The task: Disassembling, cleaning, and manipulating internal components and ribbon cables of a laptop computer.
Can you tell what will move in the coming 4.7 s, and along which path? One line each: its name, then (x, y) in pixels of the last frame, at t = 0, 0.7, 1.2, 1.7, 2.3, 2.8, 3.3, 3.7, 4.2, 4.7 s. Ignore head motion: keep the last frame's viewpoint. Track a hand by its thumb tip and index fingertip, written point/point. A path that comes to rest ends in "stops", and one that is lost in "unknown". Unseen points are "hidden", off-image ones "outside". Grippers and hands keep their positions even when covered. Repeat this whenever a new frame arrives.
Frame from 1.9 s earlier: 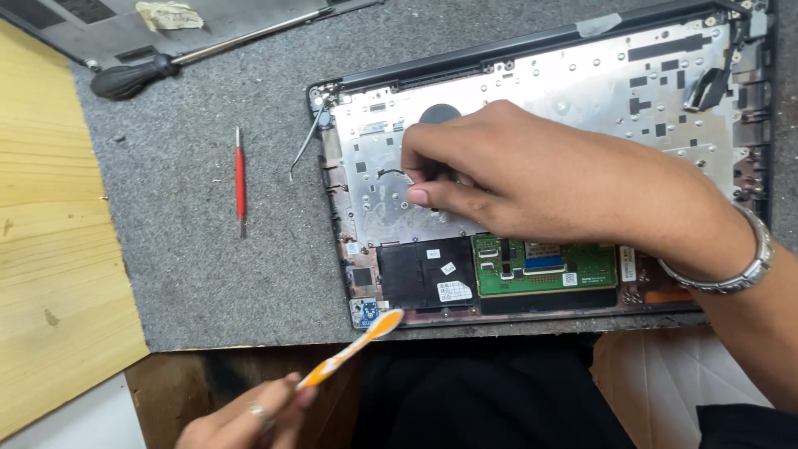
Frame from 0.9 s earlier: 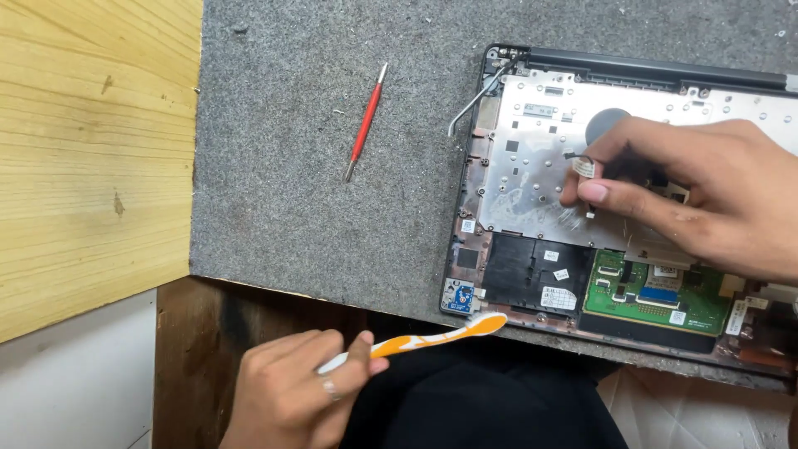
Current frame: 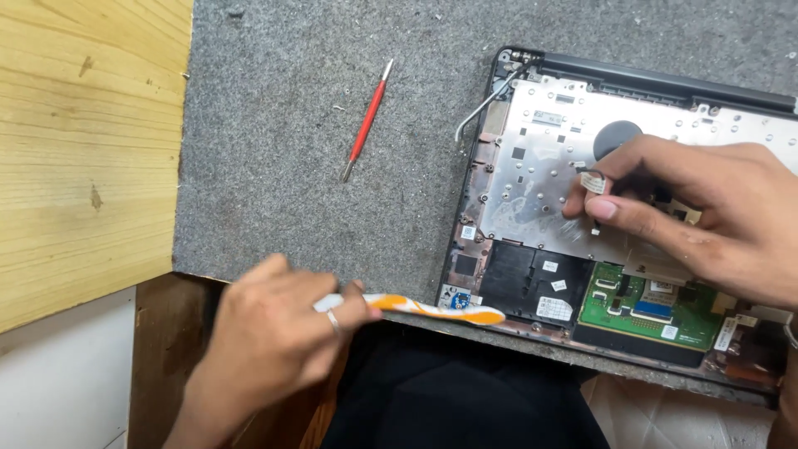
orange and white toothbrush: (394, 303) (450, 234) (453, 236) (448, 271) (473, 267) (479, 277) (492, 297) (491, 250) (501, 279) (476, 279)
short black cable with white tag: (594, 183) (563, 179) (566, 179) (566, 187) (557, 190) (549, 201) (557, 199) stops
left hand: (357, 306)/(367, 312) (434, 246)/(415, 243) (406, 262)/(427, 245) (402, 283)/(404, 283) (441, 278)/(429, 266) (440, 276)/(440, 272) (462, 297)/(451, 289) (445, 243)/(443, 246) (451, 277)/(453, 273) (424, 272)/(440, 272)
right hand: (592, 207)/(580, 200) (556, 201)/(567, 195) (560, 202)/(567, 200) (564, 204)/(579, 201) (561, 207)/(573, 198) (560, 207)/(565, 191) (566, 203)/(569, 193) (574, 207)/(567, 196) (576, 204)/(561, 189) (577, 205)/(565, 196)

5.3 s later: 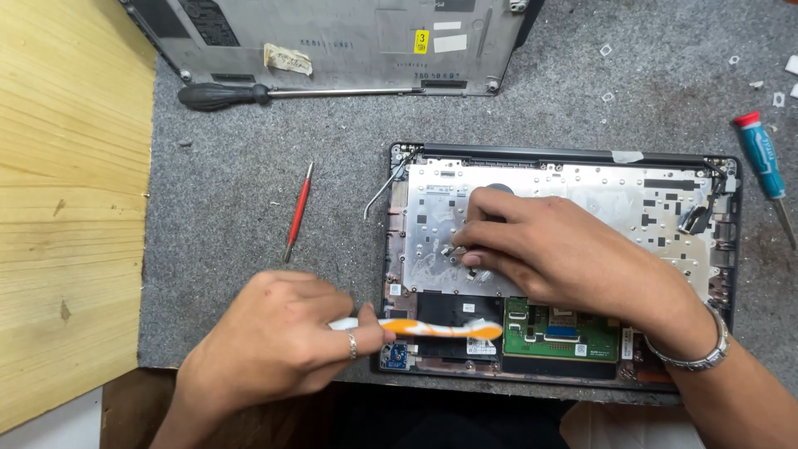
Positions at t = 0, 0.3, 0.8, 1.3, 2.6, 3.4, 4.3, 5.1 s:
orange and white toothbrush: (401, 327) (405, 325) (386, 324) (399, 314) (395, 342) (384, 216) (383, 223) (390, 293)
short black cable with white tag: (456, 254) (458, 253) (456, 254) (457, 254) (457, 254) (473, 238) (484, 243) (505, 252)
left hand: (359, 331)/(375, 327) (369, 333)/(371, 325) (358, 331)/(343, 334) (362, 332)/(395, 316) (373, 353)/(349, 346) (358, 226)/(324, 235) (359, 232)/(327, 238) (376, 308)/(359, 310)
right hand: (468, 262)/(459, 252) (470, 262)/(458, 250) (467, 261)/(454, 248) (469, 261)/(454, 250) (467, 265)/(455, 251) (485, 255)/(502, 241) (485, 260)/(503, 246) (507, 274)/(534, 264)

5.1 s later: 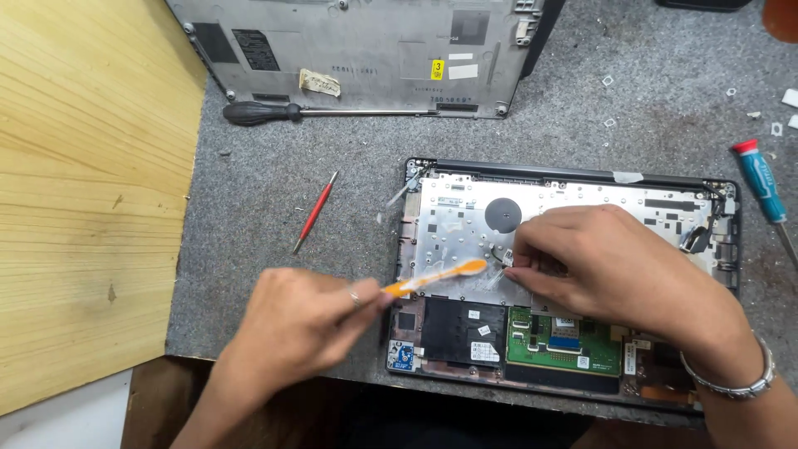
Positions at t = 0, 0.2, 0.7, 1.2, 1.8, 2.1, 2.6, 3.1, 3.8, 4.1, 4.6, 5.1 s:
orange and white toothbrush: (397, 289) (368, 240) (366, 247) (418, 312) (408, 303) (384, 264) (446, 218) (378, 133) (419, 131) stops
short black cable with white tag: (506, 258) (510, 258) (514, 262) (493, 280) (497, 280) (495, 280) (505, 231) (511, 218) (475, 260) (423, 318) (406, 322) (411, 327)
left hand: (383, 304)/(367, 305) (351, 259)/(347, 261) (362, 267)/(339, 270) (410, 330)/(398, 335) (399, 318)/(385, 326) (372, 281)/(353, 293) (441, 223)/(418, 218) (354, 125)/(334, 141) (421, 221)/(411, 222) (407, 197)/(388, 184) (363, 230)/(345, 228) (382, 346)/(383, 333)
right hand: (508, 279)/(534, 270) (513, 278)/(538, 278) (518, 289)/(533, 276) (496, 302)/(517, 293) (496, 301)/(529, 296) (501, 301)/(521, 297) (510, 242)/(518, 249) (515, 234)/(521, 236) (484, 280)/(486, 274) (425, 322)/(425, 323) (397, 330)/(395, 324) (400, 335)/(410, 345)

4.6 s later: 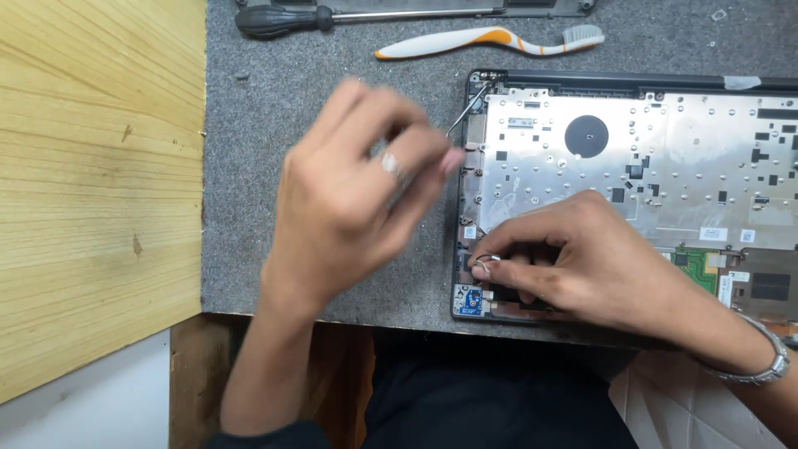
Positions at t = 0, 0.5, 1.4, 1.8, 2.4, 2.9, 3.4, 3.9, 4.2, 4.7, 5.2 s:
short black cable with white tag: (484, 266) (488, 269) (475, 289) (481, 279) (492, 255) (457, 251) (450, 259) (446, 261) (447, 261) (446, 267) (447, 278)
left hand: (464, 149)/(436, 149) (468, 292)/(462, 278) (474, 296)/(467, 303) (474, 291)/(474, 276) (467, 281)/(466, 280) (473, 270)/(465, 281) (442, 278)/(452, 280) (448, 288)/(464, 285) (449, 286)/(465, 285) (449, 291)/(464, 290) (422, 291)/(435, 288)
right hand: (476, 275)/(469, 269) (481, 279)/(488, 291) (485, 291)/(476, 283) (496, 284)/(492, 274) (473, 291)/(473, 276) (482, 280)/(478, 273) (471, 283)/(473, 284) (471, 287)/(477, 287) (472, 288)/(476, 286) (471, 290)/(475, 286) (477, 296)/(468, 290)

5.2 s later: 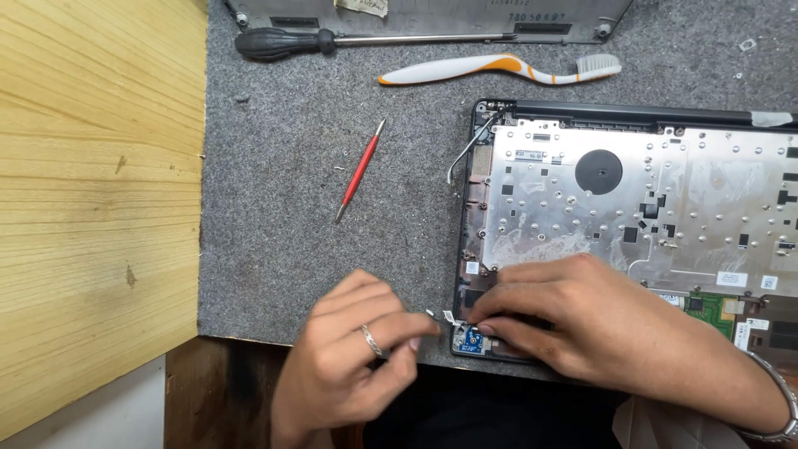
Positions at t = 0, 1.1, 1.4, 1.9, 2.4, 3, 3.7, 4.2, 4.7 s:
red double-ended pry tool: (360, 171) (363, 167) (364, 166) (364, 166) (364, 166) (364, 166) (369, 182) (418, 321) (422, 318)
left hand: (421, 336)/(435, 331) (362, 225)/(358, 188) (365, 243)/(369, 229) (481, 353)/(434, 347) (481, 354)/(434, 349) (479, 351)/(431, 348) (377, 180)/(373, 176) (439, 326)/(441, 325) (428, 320)/(446, 317)
right hand: (479, 335)/(471, 326) (537, 354)/(478, 326) (521, 361)/(482, 329) (524, 368)/(480, 332) (514, 370)/(475, 339) (511, 373)/(476, 338) (489, 348)/(494, 327) (495, 337)/(501, 324) (497, 334)/(500, 322)

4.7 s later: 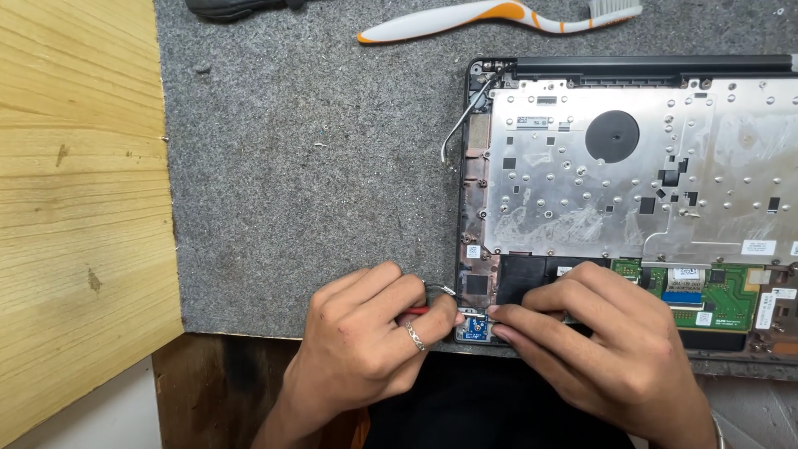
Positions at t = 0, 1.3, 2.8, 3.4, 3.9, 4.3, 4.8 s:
red double-ended pry tool: (419, 311) (425, 306) (426, 298) (430, 302) (431, 302) (408, 270) (408, 278)
left hand: (425, 314)/(445, 309) (430, 285)/(452, 312) (450, 294)/(456, 299) (434, 276)/(453, 310) (461, 285)/(456, 307) (437, 269)/(421, 265) (433, 281)/(427, 286)
right hand: (501, 325)/(504, 312) (500, 320)/(499, 312) (501, 323)/(507, 313) (500, 322)/(508, 314) (497, 323)/(508, 316) (500, 317)/(487, 305) (497, 330)/(483, 306)

